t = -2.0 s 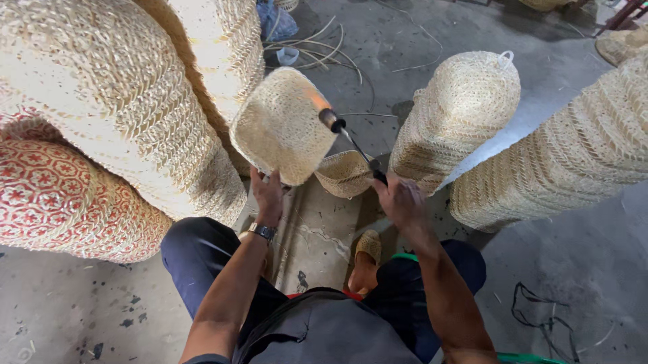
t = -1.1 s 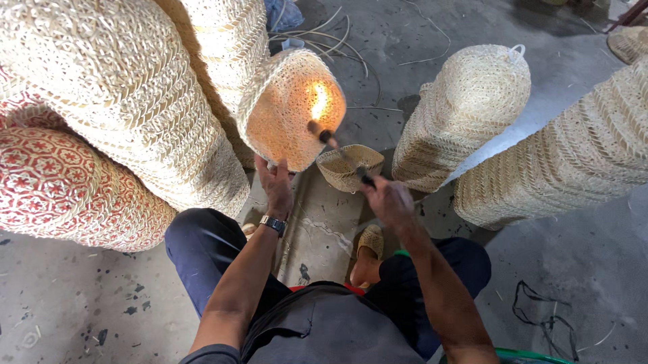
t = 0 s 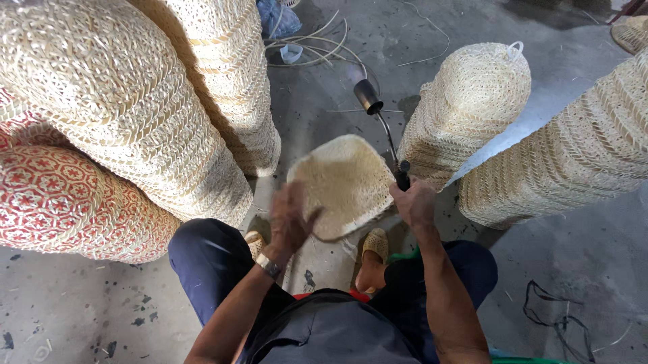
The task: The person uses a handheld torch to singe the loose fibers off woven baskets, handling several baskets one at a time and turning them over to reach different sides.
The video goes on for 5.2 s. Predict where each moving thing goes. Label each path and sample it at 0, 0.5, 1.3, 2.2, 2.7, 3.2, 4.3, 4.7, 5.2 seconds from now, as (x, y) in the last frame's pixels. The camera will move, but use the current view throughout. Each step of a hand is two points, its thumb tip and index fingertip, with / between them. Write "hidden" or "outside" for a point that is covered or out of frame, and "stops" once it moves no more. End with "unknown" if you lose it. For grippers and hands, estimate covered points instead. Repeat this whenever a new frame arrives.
handheld gas torch: (387, 133) (394, 126) (398, 140) (398, 145) (395, 146) (410, 135) (371, 162) (377, 154) (360, 167)
small woven basket with loop: (340, 186) (343, 173) (294, 127) (261, 105) (268, 104) (290, 116) (282, 107) (292, 119) (286, 126)
left hand: (324, 211)/(303, 186) (341, 225)/(335, 223) (240, 128)/(244, 129) (206, 136)/(220, 122) (217, 133)/(234, 122) (239, 128)/(244, 134) (260, 130)/(267, 123) (266, 129)/(274, 128) (255, 138)/(264, 131)
right hand: (390, 183)/(401, 190) (391, 177)/(404, 183) (440, 182)/(448, 195) (429, 183)/(437, 192) (424, 183)/(431, 189) (438, 174)/(449, 185) (402, 198)/(413, 202) (411, 195)/(424, 200) (399, 199)/(403, 194)

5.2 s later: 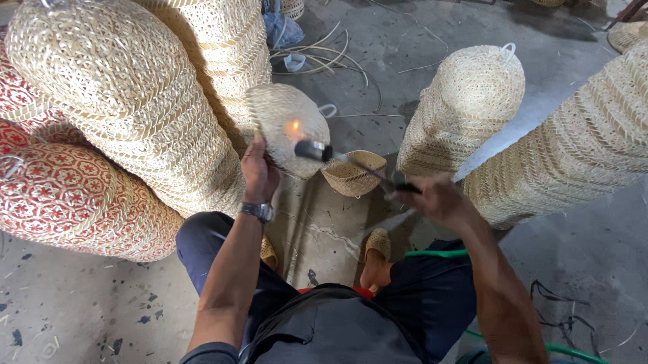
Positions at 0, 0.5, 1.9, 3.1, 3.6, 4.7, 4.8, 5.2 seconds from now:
handheld gas torch: (359, 166) (390, 140) (385, 151) (393, 114) (379, 128) (396, 117) (400, 114) (392, 109)
small woven basket with loop: (289, 129) (292, 134) (283, 124) (339, 150) (340, 209) (280, 160) (280, 178) (288, 193)
left hand: (259, 141)/(267, 134) (282, 159)/(285, 154) (248, 148)/(253, 140) (344, 212)/(349, 199) (303, 199)/(299, 197) (275, 195)/(256, 188) (271, 204)/(248, 198) (285, 237)/(284, 216)
right hand: (397, 195)/(401, 191) (421, 181)/(429, 191) (416, 183)/(428, 195) (382, 165)/(397, 171) (389, 178)/(396, 186) (405, 156)/(407, 172) (406, 154)/(407, 169) (399, 147)/(398, 164)

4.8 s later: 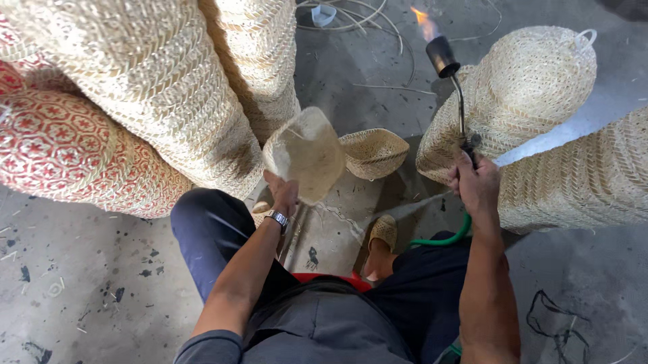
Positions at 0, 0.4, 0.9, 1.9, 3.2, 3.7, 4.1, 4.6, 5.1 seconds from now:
handheld gas torch: (460, 99) (449, 91) (442, 91) (453, 89) (438, 95) (410, 110) (371, 122) (402, 120) (418, 129)
small woven basket with loop: (304, 156) (322, 158) (339, 161) (371, 58) (356, 146) stops
small woven basket with loop: (374, 154) (374, 154) (374, 154) (374, 154) (384, 141) (403, 50) (461, 94) hidden hidden
left hand: (291, 176)/(268, 167) (302, 213)/(303, 191) (320, 208)/(301, 202) (314, 124)/(314, 123) (340, 182)/(333, 167) (327, 140)/(319, 127) (325, 131)/(315, 111) (306, 140)/(284, 101) (299, 140)/(275, 105)
right hand: (458, 150)/(454, 167) (449, 140)/(443, 159) (440, 129)/(436, 143) (449, 136)/(444, 147) (438, 140)/(437, 154) (422, 152)/(423, 151) (395, 169)/(402, 162) (416, 168)/(428, 165) (435, 178)/(442, 181)

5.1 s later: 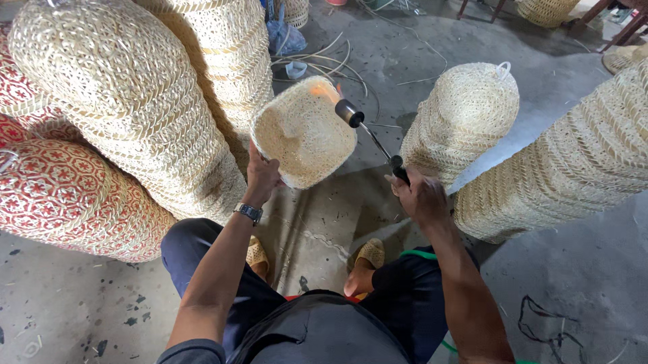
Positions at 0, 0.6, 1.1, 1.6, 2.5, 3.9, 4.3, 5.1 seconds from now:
handheld gas torch: (374, 139) (368, 140) (364, 161) (354, 151) (383, 127) (373, 134) (334, 165) (342, 152)
small woven basket with loop: (304, 132) (298, 126) (277, 108) (282, 108) (302, 142) (342, 199) (305, 144) (304, 142)
left hand: (275, 161)/(253, 132) (274, 160)/(253, 135) (262, 157)/(235, 133) (275, 160)/(252, 143) (306, 186)/(308, 177) (296, 208)/(301, 203) (283, 191)/(282, 180) (286, 190)/(279, 174)
right hand: (393, 177)/(399, 180) (387, 178)/(393, 178) (383, 197)/(392, 187) (371, 187)/(375, 184) (371, 179)/(371, 178) (389, 175)/(397, 181) (350, 196)/(360, 196) (352, 189)/(359, 186)

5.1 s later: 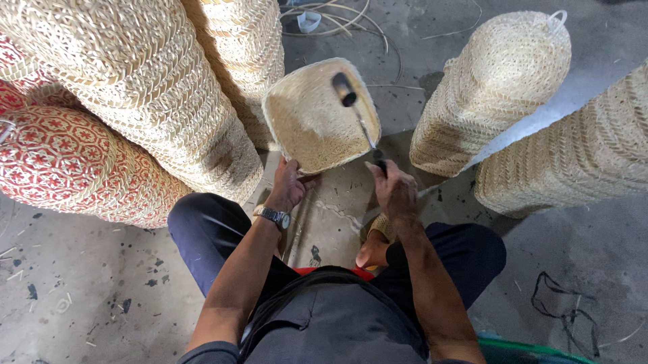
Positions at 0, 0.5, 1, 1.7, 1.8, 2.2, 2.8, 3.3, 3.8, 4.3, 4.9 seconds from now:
handheld gas torch: (362, 125) (369, 115) (370, 116) (348, 140) (348, 149) (369, 131) (381, 149) (396, 145) (405, 137) (400, 126) (429, 103)
small woven basket with loop: (321, 115) (319, 121) (319, 110) (314, 93) (311, 92) (300, 77) (293, 73) (299, 80) (306, 95) (331, 120) (323, 153)
left hand: (301, 165)/(293, 147) (299, 160)/(284, 142) (301, 158)/(280, 135) (293, 147)/(271, 126) (292, 147)/(269, 124) (287, 141)/(260, 114) (281, 132)/(259, 107) (278, 130)/(267, 107) (267, 128)/(266, 112) (284, 129)/(285, 125) (314, 120)/(317, 104)
right hand: (373, 167)/(380, 163) (381, 156)/(392, 162) (380, 154)/(391, 158) (367, 171)/(381, 172) (367, 176)/(389, 178) (383, 161)/(398, 165) (404, 180)/(408, 177) (415, 174)/(428, 175) (428, 171)/(431, 168) (418, 161)/(427, 160) (426, 157)/(437, 170)

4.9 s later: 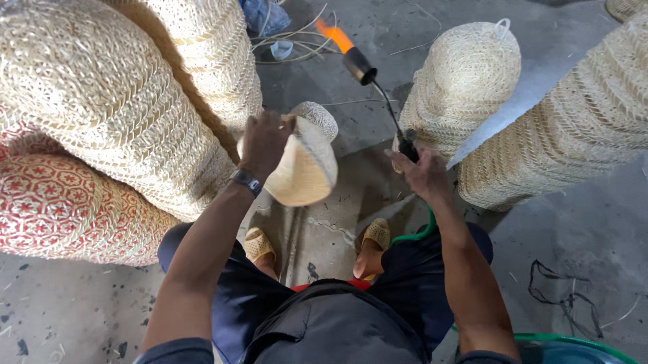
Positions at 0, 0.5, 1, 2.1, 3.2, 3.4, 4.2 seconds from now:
handheld gas torch: (388, 105) (369, 144) (344, 151) (375, 141) (368, 148) (371, 149) (367, 137)
small woven basket with loop: (296, 162) (281, 152) (268, 162) (253, 132) (261, 112) (267, 118) (294, 121)
left hand: (283, 130)/(285, 115) (277, 134)/(270, 120) (241, 135)/(241, 144) (186, 142)/(200, 135) (210, 141)/(221, 136) (214, 137)/(224, 131) (256, 132)/(260, 141)
right hand: (391, 154)/(403, 166) (390, 175)/(395, 186) (383, 175)/(384, 183) (409, 167)/(411, 174) (403, 173)/(410, 187) (409, 172)/(423, 189) (404, 164)/(409, 175)

